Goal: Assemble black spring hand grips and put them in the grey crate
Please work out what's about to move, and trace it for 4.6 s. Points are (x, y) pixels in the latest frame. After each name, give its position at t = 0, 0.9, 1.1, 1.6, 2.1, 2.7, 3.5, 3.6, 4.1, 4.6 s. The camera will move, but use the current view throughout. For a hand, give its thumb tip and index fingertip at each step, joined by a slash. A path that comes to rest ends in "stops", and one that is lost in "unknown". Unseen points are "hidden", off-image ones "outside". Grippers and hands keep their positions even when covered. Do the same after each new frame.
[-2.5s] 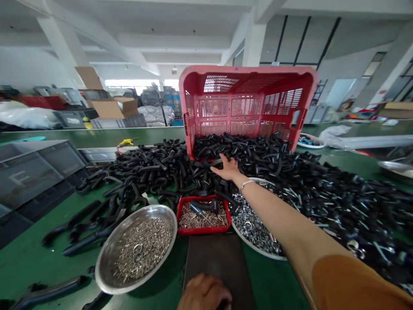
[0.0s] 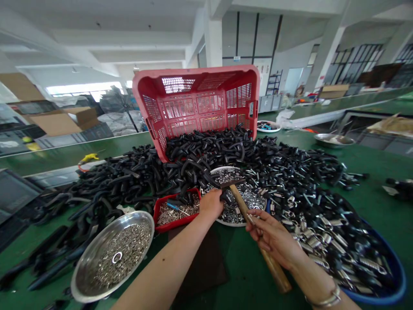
black grip handle: (226, 198) (200, 269) (201, 270) (199, 268) (193, 279) (174, 265) (175, 260) (175, 261) (181, 261) (177, 268)
steel coil spring: (254, 220) (209, 242) (208, 243) (205, 235) (194, 238) (177, 231) (175, 230) (174, 231) (179, 232) (175, 234)
left hand: (223, 201)/(224, 198) (205, 238)/(204, 241) (204, 237)/(204, 241) (202, 238)/(203, 239) (205, 257)/(204, 254) (174, 237)/(183, 240) (173, 232)/(180, 238) (171, 232)/(178, 238) (178, 232)/(186, 241) (180, 232)/(185, 235)
right hand: (254, 216)/(250, 213) (209, 236)/(214, 234) (209, 236)/(214, 238) (205, 228)/(211, 224) (184, 245)/(193, 240) (208, 201)/(210, 202) (197, 235)/(190, 229) (196, 234)/(191, 229) (184, 235)/(180, 237) (181, 239)/(179, 236)

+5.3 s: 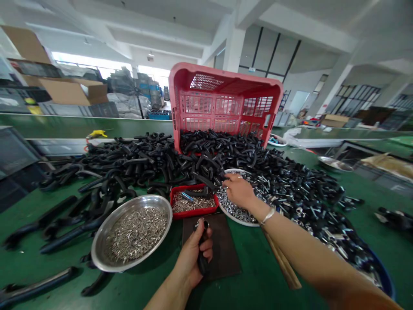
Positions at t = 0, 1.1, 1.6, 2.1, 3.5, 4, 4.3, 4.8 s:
wooden-handled hammer: (272, 245) (272, 245) (272, 245) (272, 245) (272, 245) (263, 228) (270, 221) (262, 235)
black grip handle: (202, 251) (182, 260) (183, 245) (184, 240) (205, 240) (210, 234) stops
steel coil spring: (205, 225) (197, 213) (196, 214) (196, 214) (220, 237) stops
adjusting screw with black knob: hidden (203, 228) (206, 228) (207, 223) (210, 242) stops
left hand: (201, 220)/(206, 227) (200, 230)/(204, 233) (201, 230)/(205, 230) (203, 224)/(206, 223) (208, 240)/(200, 220) (188, 198)/(186, 199) (197, 208)/(196, 208) (213, 222)/(214, 221)
right hand: (230, 188)/(223, 184) (213, 236)/(204, 230) (212, 237)/(208, 228) (210, 226)/(210, 227) (226, 227)/(230, 225) (256, 218)/(255, 206) (263, 215)/(256, 203) (258, 240)/(254, 219)

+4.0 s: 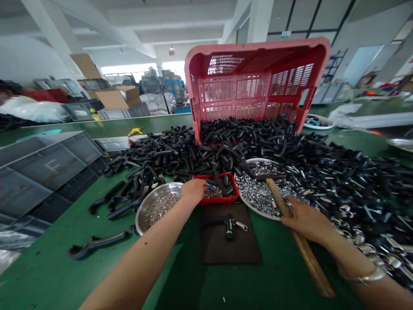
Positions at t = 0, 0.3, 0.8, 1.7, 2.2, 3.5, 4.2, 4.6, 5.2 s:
wooden-handled hammer: (290, 224) (297, 218) (287, 231) (264, 246) (267, 234) (299, 217) stops
black grip handle: (218, 221) (218, 221) (218, 221) (216, 226) (213, 225) (228, 232) (230, 234) (228, 230) (223, 236)
steel coil spring: (241, 226) (241, 226) (241, 226) (240, 227) (239, 224) (246, 209) (245, 213) stops
left hand: (208, 187)/(206, 188) (216, 197)/(215, 197) (232, 212)/(233, 211) (233, 245)/(223, 216) (234, 244)/(222, 217) (179, 174)/(179, 168) (181, 165)/(181, 165) (169, 172)/(166, 171) (157, 173)/(155, 166)
right hand: (282, 213)/(281, 199) (289, 210)/(282, 196) (282, 236)/(279, 213) (286, 274)/(266, 243) (284, 267)/(273, 229) (237, 211)/(238, 214) (235, 214)/(236, 217) (234, 215)/(235, 218) (232, 217)/(233, 219)

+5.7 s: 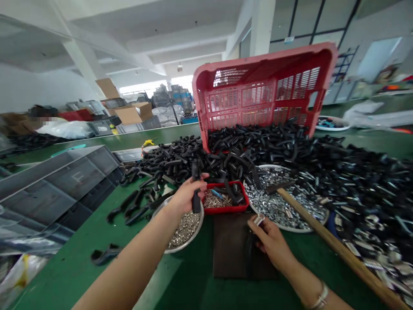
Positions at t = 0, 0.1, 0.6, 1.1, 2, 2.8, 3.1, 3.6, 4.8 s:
black grip handle: (249, 247) (251, 239) (248, 248) (248, 252) (246, 263) (232, 243) (236, 245) (239, 252) (252, 280)
steel coil spring: (259, 220) (265, 215) (258, 220) (251, 222) (249, 229) (240, 229) (255, 243) (255, 243) (253, 232)
black hooked grip handle: (196, 187) (219, 208) (232, 209) (239, 218) (243, 222) (234, 220) (243, 226) (243, 224) (240, 231)
adjusting screw with black knob: hidden hidden hidden hidden hidden (239, 250) (244, 256) (245, 261) hidden
left hand: (205, 178)/(206, 175) (224, 193)/(230, 196) (236, 208)/(240, 215) (236, 213)/(240, 224) (239, 221)/(242, 233) (235, 247)/(226, 216) (240, 264)/(234, 219) (242, 229)/(238, 218) (243, 236)/(242, 229)
right hand: (250, 221)/(251, 224) (254, 216)/(254, 219) (249, 221)/(252, 225) (243, 223)/(240, 221) (239, 231)/(241, 237) (229, 200)/(229, 204) (216, 202)/(215, 203) (246, 240)/(260, 249) (249, 237)/(247, 232)

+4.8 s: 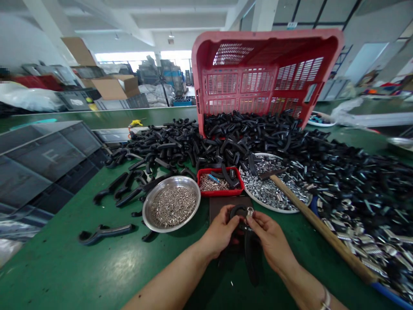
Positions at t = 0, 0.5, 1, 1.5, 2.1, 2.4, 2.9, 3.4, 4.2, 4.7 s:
black grip handle: (250, 251) (243, 253) (226, 237) (228, 219) (219, 227) (219, 227) (219, 227) (219, 227) (228, 220) (228, 221)
steel coil spring: (250, 212) (246, 216) (234, 200) (235, 206) stops
black hooked grip handle: (237, 211) (238, 213) (229, 199) (230, 201) (218, 205) (218, 205) (218, 205) (218, 205) (230, 201) (230, 202)
left hand: (241, 215)/(239, 210) (235, 210)/(238, 215) (243, 208)/(229, 191) (242, 232)/(225, 194) (208, 184)/(205, 184) (210, 181)/(209, 181) (223, 199)/(221, 199) (227, 205)/(224, 206) (239, 235)/(229, 210) (239, 235)/(229, 210)
right hand: (248, 215)/(245, 212) (241, 221)/(238, 226) (230, 200)/(228, 208) (226, 185)/(229, 191) (218, 180)/(216, 181) (221, 179)/(218, 180) (230, 181)/(224, 177) (247, 204)/(240, 199) (242, 198)/(239, 200) (240, 200)/(238, 203)

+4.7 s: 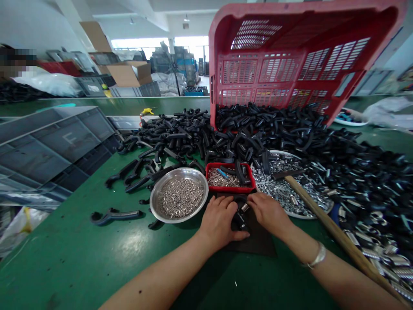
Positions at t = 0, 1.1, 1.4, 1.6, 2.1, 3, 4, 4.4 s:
wooden-handled hammer: (321, 215) (327, 220) (298, 242) (302, 238) (319, 217) (314, 209) stops
black grip handle: (236, 220) (237, 220) (237, 218) (236, 217) (238, 222) (231, 204) (226, 201) (225, 202)
black hooked grip handle: (239, 201) (239, 202) (237, 202) (238, 202) (240, 202) (237, 228) (236, 232) (234, 232)
adjusting screw with black knob: (243, 224) (243, 224) (242, 223) (243, 222) (243, 224) (236, 204) (232, 202) (232, 202)
small blue-handled tool: (223, 174) (223, 174) (223, 174) (223, 174) (223, 174) (223, 174) (219, 173) (253, 183)
left hand: (246, 237)/(238, 209) (248, 236)/(234, 194) (249, 236)/(234, 195) (249, 236)/(233, 195) (249, 235)/(236, 200) (234, 204)/(230, 194) (229, 207)/(228, 192) (229, 207)/(227, 192)
right hand: (250, 200)/(247, 202) (326, 232)/(324, 215) (328, 270)/(315, 242) (322, 269)/(314, 239) (329, 239)/(323, 214) (249, 208)/(246, 207) (222, 177)/(222, 175) (243, 185)/(243, 181)

